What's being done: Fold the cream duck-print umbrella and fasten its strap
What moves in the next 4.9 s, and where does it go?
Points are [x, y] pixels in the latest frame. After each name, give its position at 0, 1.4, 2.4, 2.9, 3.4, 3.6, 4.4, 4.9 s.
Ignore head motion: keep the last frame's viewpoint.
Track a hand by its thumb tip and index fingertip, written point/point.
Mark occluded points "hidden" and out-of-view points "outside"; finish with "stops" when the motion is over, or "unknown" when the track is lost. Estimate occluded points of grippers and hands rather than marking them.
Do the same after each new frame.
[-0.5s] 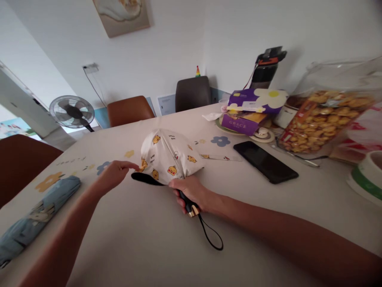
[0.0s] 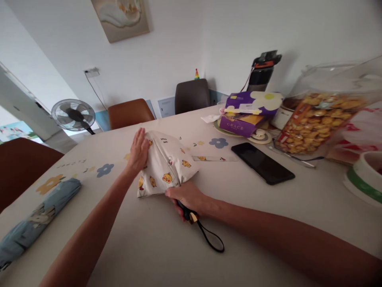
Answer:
cream duck-print folding umbrella: [168, 171] [166, 171] [172, 165] [173, 166] [168, 163] [168, 164] [166, 159] [162, 165]
left hand: [148, 140]/[147, 130] [161, 153]/[169, 152] [172, 137]/[170, 132] [192, 142]/[196, 145] [126, 166]/[125, 163] [129, 173]/[125, 169] [124, 172]/[127, 173] [127, 143]/[135, 150]
right hand: [167, 194]/[174, 200] [160, 192]/[159, 195] [162, 180]/[167, 185] [163, 179]/[167, 186] [162, 178]/[166, 184] [170, 163]/[169, 184] [170, 174]/[175, 183] [167, 183]/[173, 190]

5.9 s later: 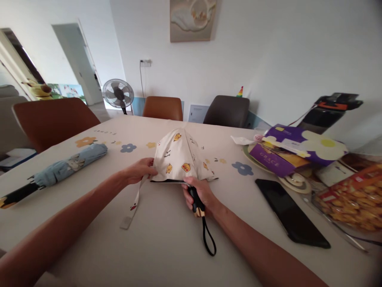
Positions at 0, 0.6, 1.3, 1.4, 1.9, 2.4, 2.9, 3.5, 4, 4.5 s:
cream duck-print folding umbrella: [185, 163] [186, 163] [188, 163] [188, 162] [187, 162] [184, 166] [184, 165] [184, 168] [194, 165] [195, 175]
left hand: [159, 174]/[163, 167] [172, 180]/[174, 173] [169, 173]/[172, 177] [169, 175]/[172, 179] [181, 160]/[178, 151] [185, 149]/[188, 149] [182, 145]/[187, 147] [175, 136]/[186, 141] [189, 138]/[181, 131] [215, 164]/[222, 165]
right hand: [184, 177]/[186, 188] [185, 177]/[187, 187] [190, 167]/[186, 187] [185, 171]/[185, 188] [181, 178]/[185, 189] [176, 186]/[180, 196] [176, 182]/[173, 191] [174, 183]/[177, 195] [185, 169]/[185, 181] [184, 172]/[183, 181]

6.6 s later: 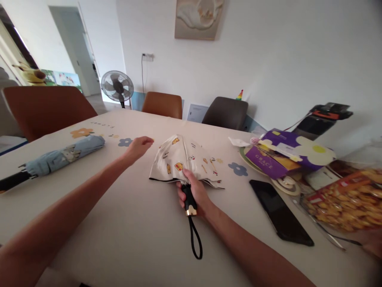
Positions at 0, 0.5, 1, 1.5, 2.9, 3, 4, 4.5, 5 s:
cream duck-print folding umbrella: [184, 166] [180, 167] [182, 167] [193, 162] [175, 172] [173, 173] [186, 169] [187, 170] [191, 174]
left hand: [151, 145]/[154, 144] [164, 133]/[157, 142] [173, 139]/[172, 134] [190, 153]/[185, 144] [153, 131]/[161, 136] [147, 131]/[154, 135] [188, 154]/[190, 155] [187, 153]/[190, 160] [203, 159]/[209, 159]
right hand: [184, 169]/[180, 186] [181, 171]/[178, 189] [183, 169]/[178, 187] [188, 167]/[184, 186] [172, 182]/[172, 198] [173, 182]/[173, 199] [177, 176]/[173, 190] [176, 178]/[172, 187] [176, 178]/[176, 185]

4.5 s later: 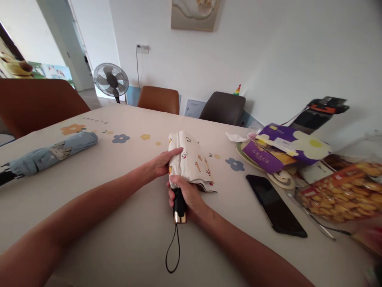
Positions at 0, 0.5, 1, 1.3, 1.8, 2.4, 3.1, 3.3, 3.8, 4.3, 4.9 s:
cream duck-print folding umbrella: [184, 166] [188, 170] [188, 173] [189, 168] [186, 162] [185, 159] [186, 162] [186, 161] [186, 162] [181, 155] [192, 159]
left hand: [184, 149]/[187, 156] [199, 155]/[205, 154] [214, 167]/[218, 170] [183, 141]/[194, 136] [139, 153]/[142, 150] [133, 157]/[137, 158] [164, 151]/[168, 142] [176, 145]/[174, 141] [185, 146]/[185, 147] [181, 140]/[182, 136] [177, 139]/[175, 136]
right hand: [172, 175]/[169, 183] [172, 174]/[172, 181] [173, 175]/[173, 182] [173, 174]/[173, 179] [188, 162]/[178, 175] [181, 166]/[182, 179] [177, 171]/[178, 180] [178, 171]/[177, 180] [172, 176]/[173, 187] [173, 174]/[170, 170] [175, 171]/[174, 180]

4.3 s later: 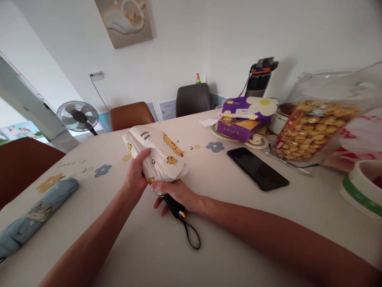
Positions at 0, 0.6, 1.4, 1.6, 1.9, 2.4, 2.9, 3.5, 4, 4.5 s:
cream duck-print folding umbrella: [157, 163] [169, 162] [171, 165] [172, 168] [170, 163] [169, 165] [165, 165] [166, 166] [168, 167] [168, 169]
left hand: [151, 149]/[154, 145] [150, 150]/[149, 147] [195, 159]/[202, 162] [191, 149]/[196, 152] [148, 147]/[153, 144] [123, 174]/[124, 171] [116, 176]/[116, 175] [118, 180]/[125, 179] [155, 162]/[157, 156] unknown
right hand: [152, 185]/[153, 181] [157, 180]/[160, 188] [160, 178]/[162, 184] [161, 175]/[161, 184] [160, 175]/[161, 183] [160, 177]/[163, 182] [165, 166]/[164, 178] [163, 175]/[166, 184] [160, 179]/[162, 186] [159, 185]/[162, 192]

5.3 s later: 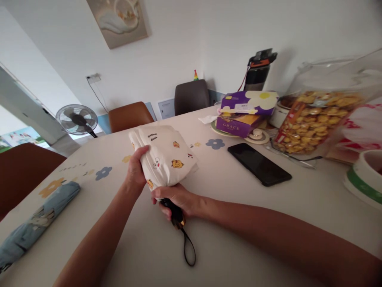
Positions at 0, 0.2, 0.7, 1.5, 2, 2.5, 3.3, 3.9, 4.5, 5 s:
cream duck-print folding umbrella: [161, 166] [163, 164] [169, 168] [168, 171] [167, 169] [167, 160] [170, 162] [171, 160] [163, 157] [169, 160]
left hand: [147, 146]/[156, 145] [135, 139]/[145, 139] [161, 149]/[160, 140] [189, 149]/[193, 148] [133, 157]/[131, 149] [120, 163]/[123, 161] [121, 167]/[128, 165] [167, 150]/[162, 145] [157, 146]/[157, 143] [160, 146]/[160, 144]
right hand: [153, 194]/[155, 199] [154, 191]/[159, 197] [155, 184]/[159, 189] [156, 189]/[159, 192] [156, 187]/[159, 190] [169, 160]/[167, 176] [166, 173]/[171, 181] [163, 180]/[169, 187] [157, 179]/[159, 181] [158, 179]/[162, 187]

